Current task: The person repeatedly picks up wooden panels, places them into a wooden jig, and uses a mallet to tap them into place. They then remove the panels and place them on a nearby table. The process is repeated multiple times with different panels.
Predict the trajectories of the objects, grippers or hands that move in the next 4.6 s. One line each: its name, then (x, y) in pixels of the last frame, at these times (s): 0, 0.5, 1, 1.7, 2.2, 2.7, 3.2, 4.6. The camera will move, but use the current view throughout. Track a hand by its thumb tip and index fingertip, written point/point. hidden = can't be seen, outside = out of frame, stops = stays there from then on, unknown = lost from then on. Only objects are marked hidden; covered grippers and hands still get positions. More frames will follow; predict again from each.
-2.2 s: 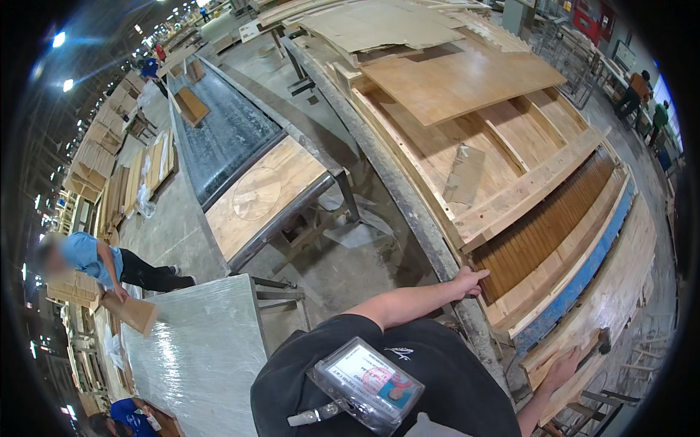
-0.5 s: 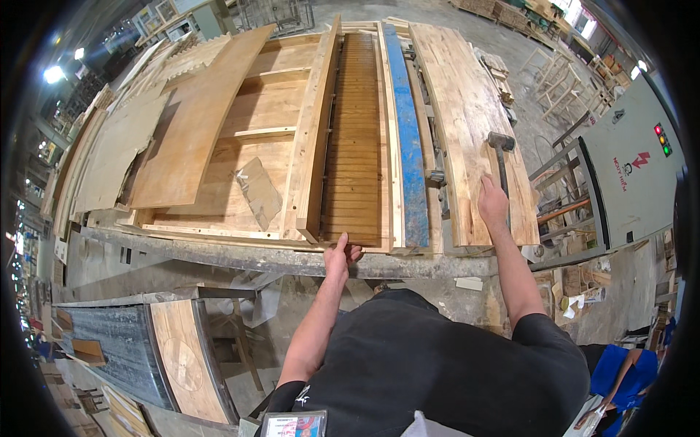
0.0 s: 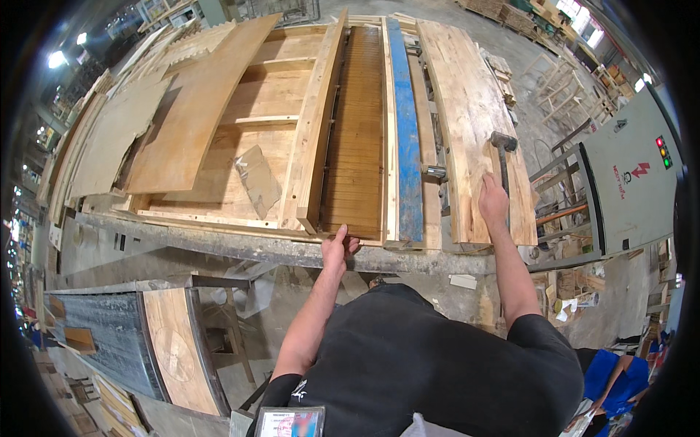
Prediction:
black rubber mallet: (503, 160) (503, 160) (503, 160) (503, 160) (500, 163) (423, 61) (359, 69) (500, 160)
L-shaped grooved brown wooden panel: (353, 129) (351, 129) (351, 129) (349, 126) (346, 126) (349, 124) (349, 148) (348, 126)
right hand: (486, 183)/(485, 176) (486, 183)/(485, 175) (486, 183)/(486, 176) (487, 184)/(487, 175) (501, 192)/(503, 193) (436, 104)/(429, 117) (359, 71)/(363, 80) (503, 188)/(515, 188)

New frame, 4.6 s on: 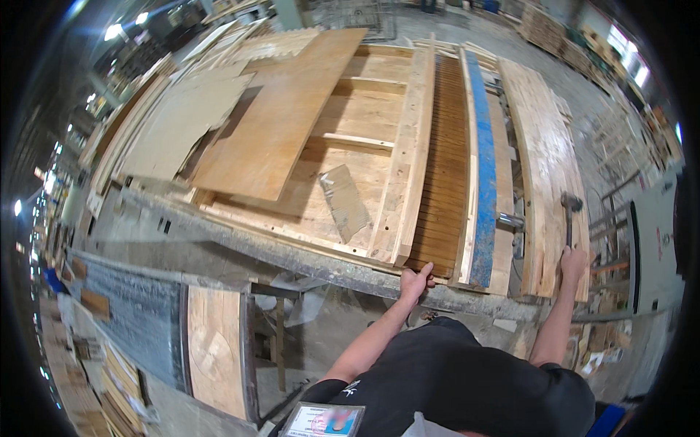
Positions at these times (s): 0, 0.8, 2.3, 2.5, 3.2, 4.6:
L-shaped grooved brown wooden panel: (443, 164) (431, 164) (294, 375) (258, 402) (189, 362) (136, 315)
left hand: (431, 264)/(430, 274) (415, 263)/(403, 259) outside outside (268, 414)/(273, 415) outside
right hand: (568, 246)/(577, 246) (548, 230)/(562, 222) (269, 311)/(256, 310) (210, 356)/(213, 355) (168, 325)/(170, 319) (233, 407)/(237, 406)

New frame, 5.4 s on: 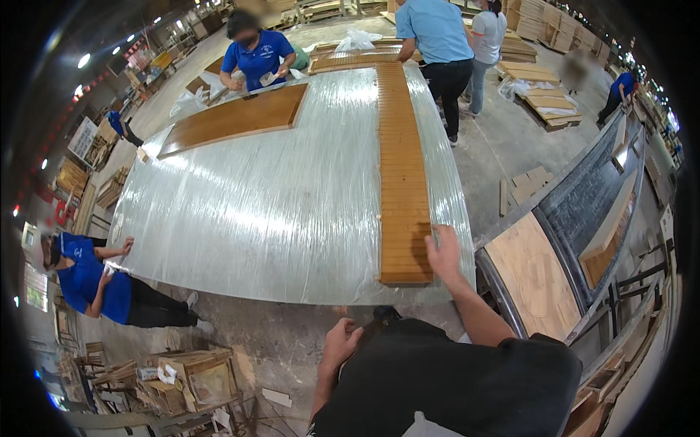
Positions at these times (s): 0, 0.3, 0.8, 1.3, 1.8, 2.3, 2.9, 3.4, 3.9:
left hand: (361, 331)/(354, 324) (335, 326)/(326, 319) (268, 349)/(262, 344) (252, 348)/(247, 342) (228, 306)/(224, 302) (176, 274)/(171, 283) (175, 270)/(178, 283) (175, 266)/(177, 280) (170, 269)/(175, 281)
right hand: (428, 239)/(433, 227) (366, 247)/(365, 230) (336, 266)/(339, 248) (319, 255)/(341, 242) (377, 228)/(392, 222) (376, 229)/(398, 223) (344, 247)/(375, 243) (377, 265)/(402, 280) (318, 273)/(331, 266)

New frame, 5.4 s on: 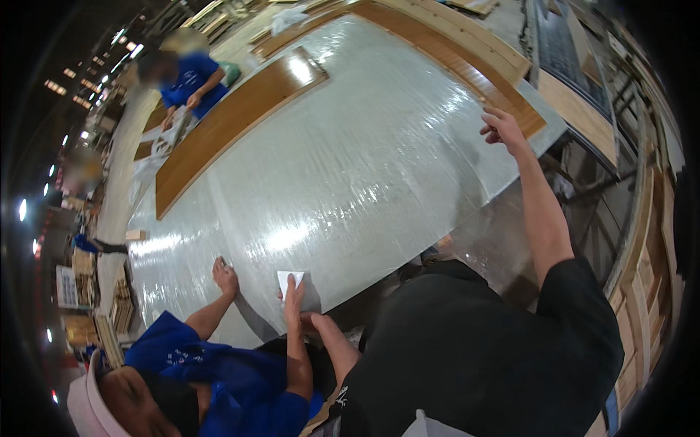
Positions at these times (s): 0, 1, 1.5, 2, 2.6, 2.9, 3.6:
left hand: (288, 287)/(293, 279) (290, 289)/(296, 279) (290, 292)/(295, 281) (290, 288)/(295, 278) (291, 284)/(295, 276) (289, 282)/(297, 276) (300, 274)/(309, 270)
right hand: (486, 119)/(485, 117) (472, 172)/(475, 158) (471, 171)/(475, 158) (472, 170)/(481, 149) (474, 170)/(489, 145) stops

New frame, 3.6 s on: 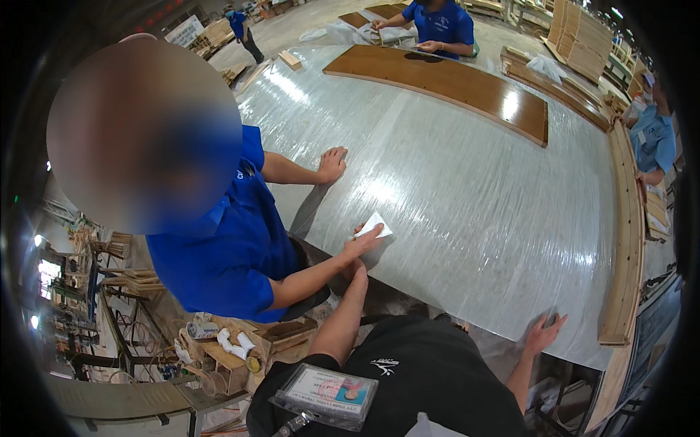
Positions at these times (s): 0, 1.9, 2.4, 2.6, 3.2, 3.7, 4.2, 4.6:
right hand: (548, 317)/(569, 315) (546, 321)/(556, 317) (542, 321)/(552, 317) (543, 322)/(553, 318) (542, 320)/(552, 316) (562, 294)/(576, 292) (644, 190)/(644, 199) (537, 294)/(561, 282)

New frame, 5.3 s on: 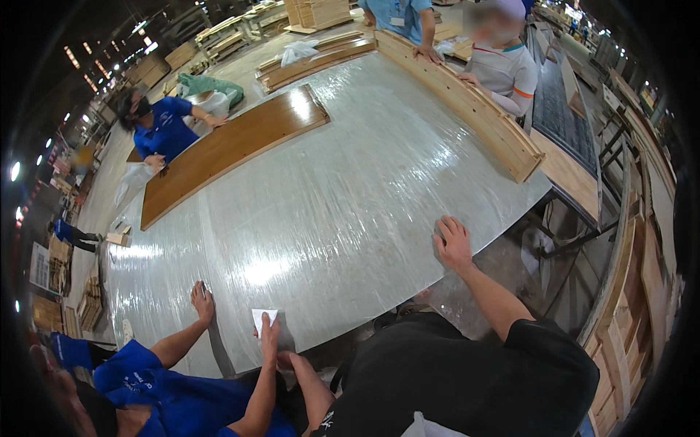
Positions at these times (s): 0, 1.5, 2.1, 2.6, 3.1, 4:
left hand: (270, 317)/(282, 319) (241, 290)/(242, 290) (233, 303)/(237, 302) (366, 341)/(370, 340) (429, 361)/(431, 362) (498, 357)/(498, 359)
right hand: (437, 237)/(440, 221) (440, 239)/(446, 225) (437, 241)/(442, 226) (455, 225)/(452, 218) (451, 214)/(447, 212) (462, 222)/(456, 218)

